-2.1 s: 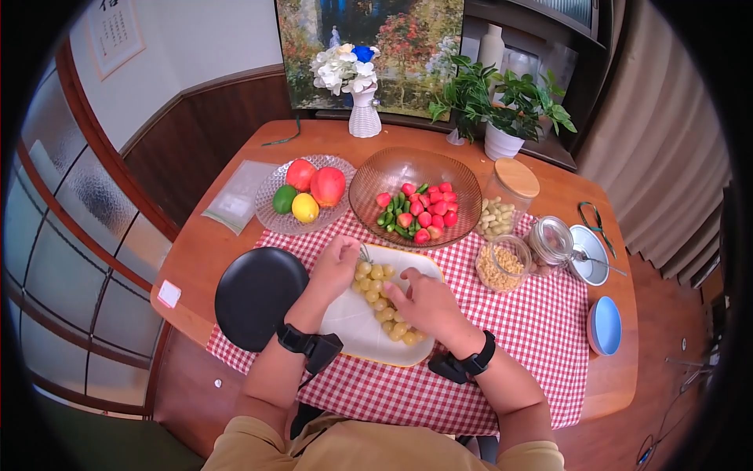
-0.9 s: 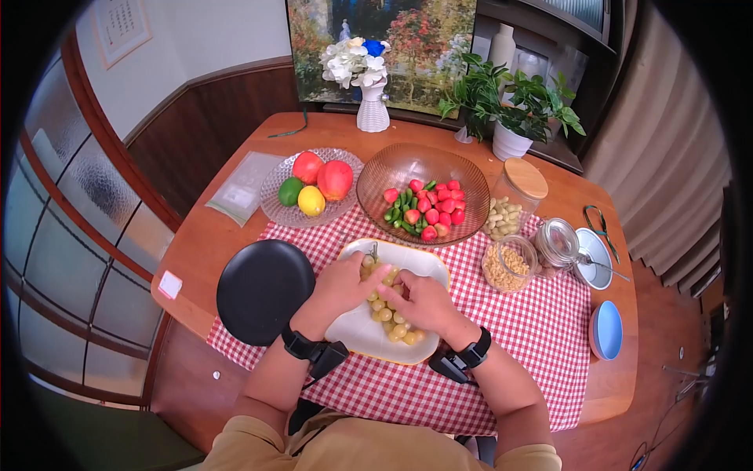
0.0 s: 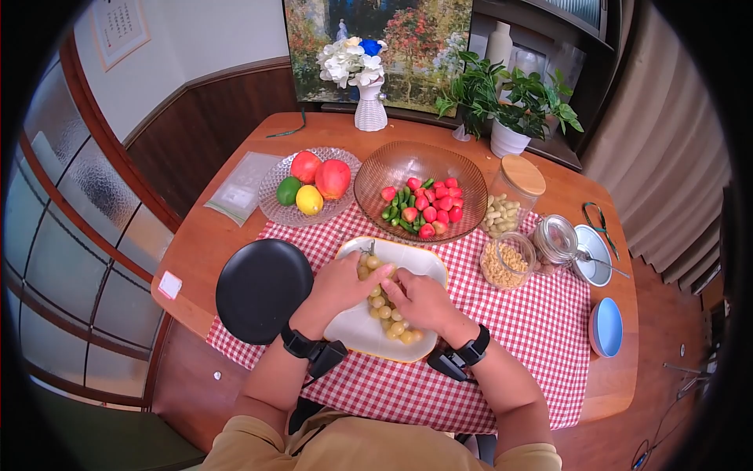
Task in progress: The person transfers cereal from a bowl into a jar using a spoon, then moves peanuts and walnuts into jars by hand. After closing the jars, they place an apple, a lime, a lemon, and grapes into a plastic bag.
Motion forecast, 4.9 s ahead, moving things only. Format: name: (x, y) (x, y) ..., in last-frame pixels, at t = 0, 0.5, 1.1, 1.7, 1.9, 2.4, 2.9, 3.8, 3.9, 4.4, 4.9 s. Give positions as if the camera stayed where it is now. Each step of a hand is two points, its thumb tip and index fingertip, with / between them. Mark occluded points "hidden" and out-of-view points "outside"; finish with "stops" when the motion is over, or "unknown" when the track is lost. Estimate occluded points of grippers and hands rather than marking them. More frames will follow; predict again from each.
bunch of green grapes: (382, 305) (385, 296) (383, 299) (381, 306) (383, 305) (383, 306) (380, 306) (378, 302) (378, 303) (372, 292) (373, 306)
left hand: (380, 265)/(359, 267) (371, 257)/(358, 262) (385, 272)/(357, 257) (388, 276)/(363, 259) (384, 275)/(365, 258) (376, 265)/(377, 261) (380, 261)/(380, 265) (369, 251)/(378, 257) (375, 256)/(381, 261) (358, 243)/(368, 250) (373, 258)/(371, 255)
right hand: (382, 287)/(398, 286) (384, 310)/(413, 298) (383, 328)/(409, 317) (386, 295)/(395, 288) (391, 288)/(393, 287) (385, 284)/(386, 278) (383, 287)/(386, 285) (385, 286)/(385, 290) (386, 286)/(385, 291) (373, 314)/(379, 286) (381, 292)/(391, 292)

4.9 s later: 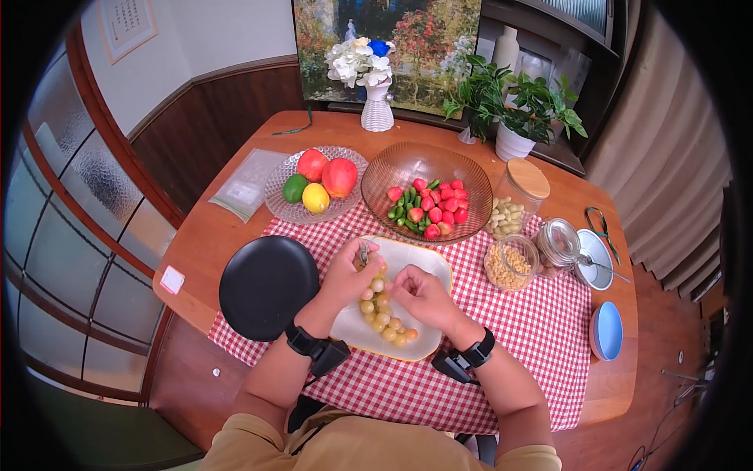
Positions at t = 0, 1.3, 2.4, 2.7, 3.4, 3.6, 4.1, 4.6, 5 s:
bunch of green grapes: (378, 305) (382, 295) (377, 298) (388, 289) (391, 292) (394, 288) (391, 290) (390, 304) (391, 303)
left hand: (379, 257)/(377, 254) (368, 245)/(380, 248) (363, 249)/(372, 250) (363, 245)/(375, 246) (370, 253)/(368, 238) (378, 259)/(373, 239) (381, 262)/(372, 241) (389, 272)/(380, 241) (391, 275)/(389, 254)
right hand: (387, 291)/(396, 291) (382, 303)/(384, 275) (375, 341)/(408, 332) (394, 337)/(422, 328) (399, 294)/(423, 286) (391, 290)/(415, 281) (385, 299)/(407, 280) (388, 289)/(404, 276) (391, 285)/(400, 280)

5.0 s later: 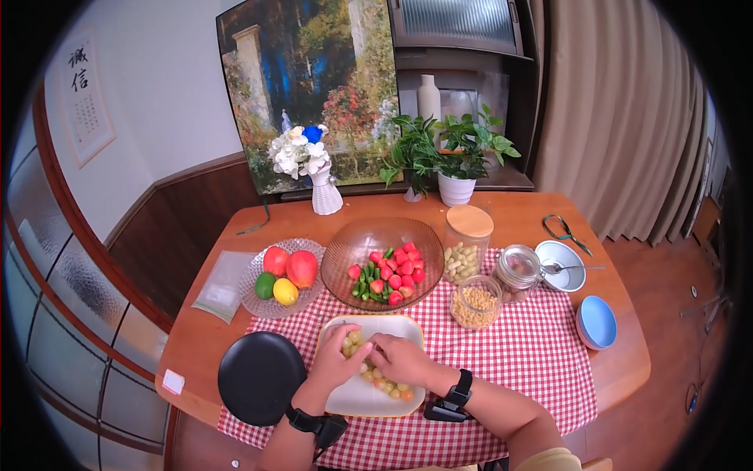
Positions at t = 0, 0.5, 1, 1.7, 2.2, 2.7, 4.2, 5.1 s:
bunch of green grapes: (371, 370) (367, 368) (368, 370) (371, 367) (370, 362) (368, 363) (286, 270) (282, 276)
left hand: (364, 346)/(358, 329) (362, 342)/(355, 331) (359, 339)/(354, 330) (360, 342)/(353, 331) (364, 346)/(349, 326) (355, 338)/(350, 324) (254, 244)/(255, 236) (248, 267)/(240, 266)
right hand: (366, 355)/(374, 348) (367, 358)/(377, 353) (364, 357)/(375, 352) (368, 354)/(373, 350) (366, 377)/(388, 360) (380, 393)/(386, 363) (372, 350)/(392, 358) (371, 357)/(387, 357)

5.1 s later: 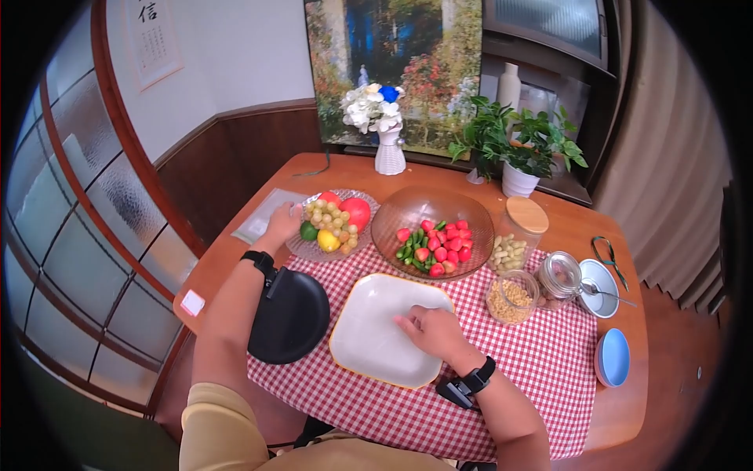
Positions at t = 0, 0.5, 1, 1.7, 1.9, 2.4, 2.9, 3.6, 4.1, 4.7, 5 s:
clear zip-top plastic bag: (261, 217) (261, 217) (270, 218) (272, 221) (269, 223) (255, 219) (253, 206) (261, 236) (234, 229) (239, 234) (241, 238)
left hand: (299, 207)/(290, 204) (238, 252)/(237, 245) (252, 250)/(252, 245) (257, 246)/(257, 246) (253, 238)/(255, 240) (247, 229)/(248, 222) (247, 224)/(242, 206) (258, 252)/(253, 230) (235, 246)/(231, 231) (245, 256)/(240, 233) (253, 260)/(244, 234)
right hand: (399, 321)/(413, 326) (399, 322)/(414, 326) (400, 323)/(414, 327) (400, 323)/(414, 327) (399, 324)/(414, 327) (399, 324)/(414, 327) (400, 324)/(414, 327) (399, 324)/(413, 327) (397, 328)/(412, 330) (316, 283)/(325, 275) (290, 243)/(293, 223)

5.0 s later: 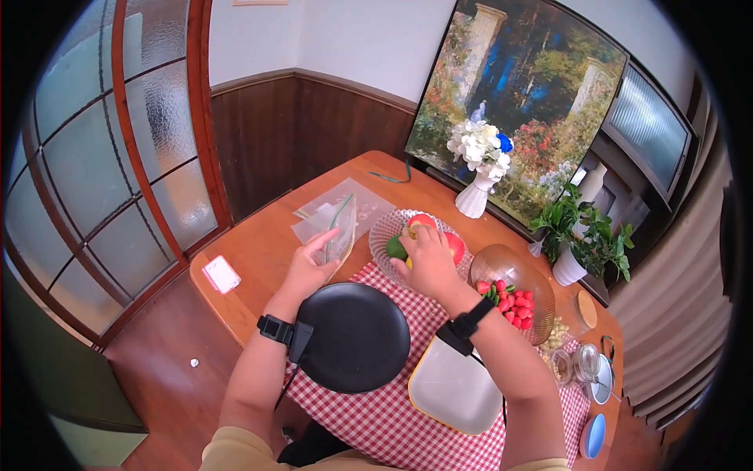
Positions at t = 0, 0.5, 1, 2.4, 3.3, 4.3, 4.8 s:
bunch of green grapes: (412, 231) (433, 278) (440, 251) (420, 238) (430, 256) stops
green lime: (395, 247) (395, 247) (395, 247) (395, 247) (396, 245) (405, 263) (375, 297)
clear zip-top plastic bag: (329, 231) (336, 241) (342, 247) (347, 251) hidden (342, 256) (344, 272)
left hand: (336, 262)/(338, 229) (343, 267)/(348, 244) (343, 263)/(339, 227) (348, 266)/(350, 258) unknown
right hand: (395, 263)/(403, 242) (402, 233)/(412, 231) (463, 218)/(451, 218) (424, 252)/(424, 240) (410, 262)/(406, 247) (394, 270)/(405, 251) (375, 292)/(374, 288)

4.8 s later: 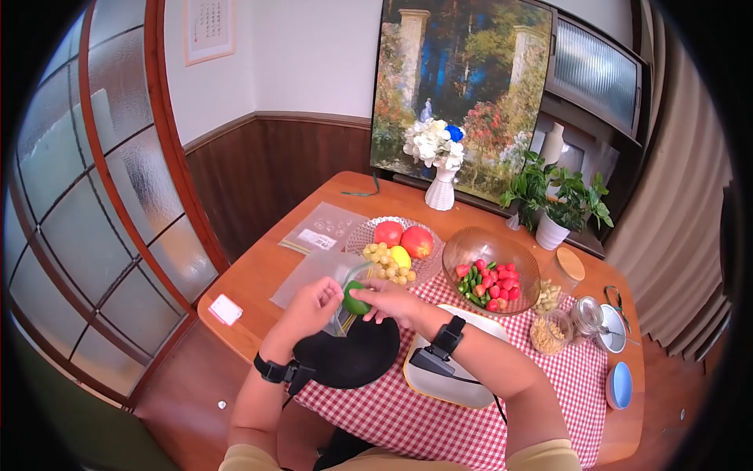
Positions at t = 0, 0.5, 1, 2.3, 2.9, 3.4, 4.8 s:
bunch of green grapes: (387, 261) (387, 261) (362, 261) (416, 236) (484, 235) (498, 323) (458, 368)
green lime: (356, 298) (319, 312) (289, 327) (314, 326) (398, 351) hidden hidden
clear zip-top plastic bag: (320, 280) (333, 294) (294, 293) (329, 295) (404, 331) (432, 369) (441, 354)
left hand: (341, 297)/(338, 298) (305, 294)/(304, 295) (261, 297)/(261, 298) (296, 292)/(296, 295) (369, 296)/(371, 300) (416, 318)/(431, 309) (425, 318)/(429, 320)
right hand: (351, 292)/(353, 291) (374, 299)/(363, 300) (362, 268)/(360, 262) (437, 197)/(423, 197) (569, 139)/(527, 125) (529, 246)/(491, 242) (479, 350)/(467, 316)

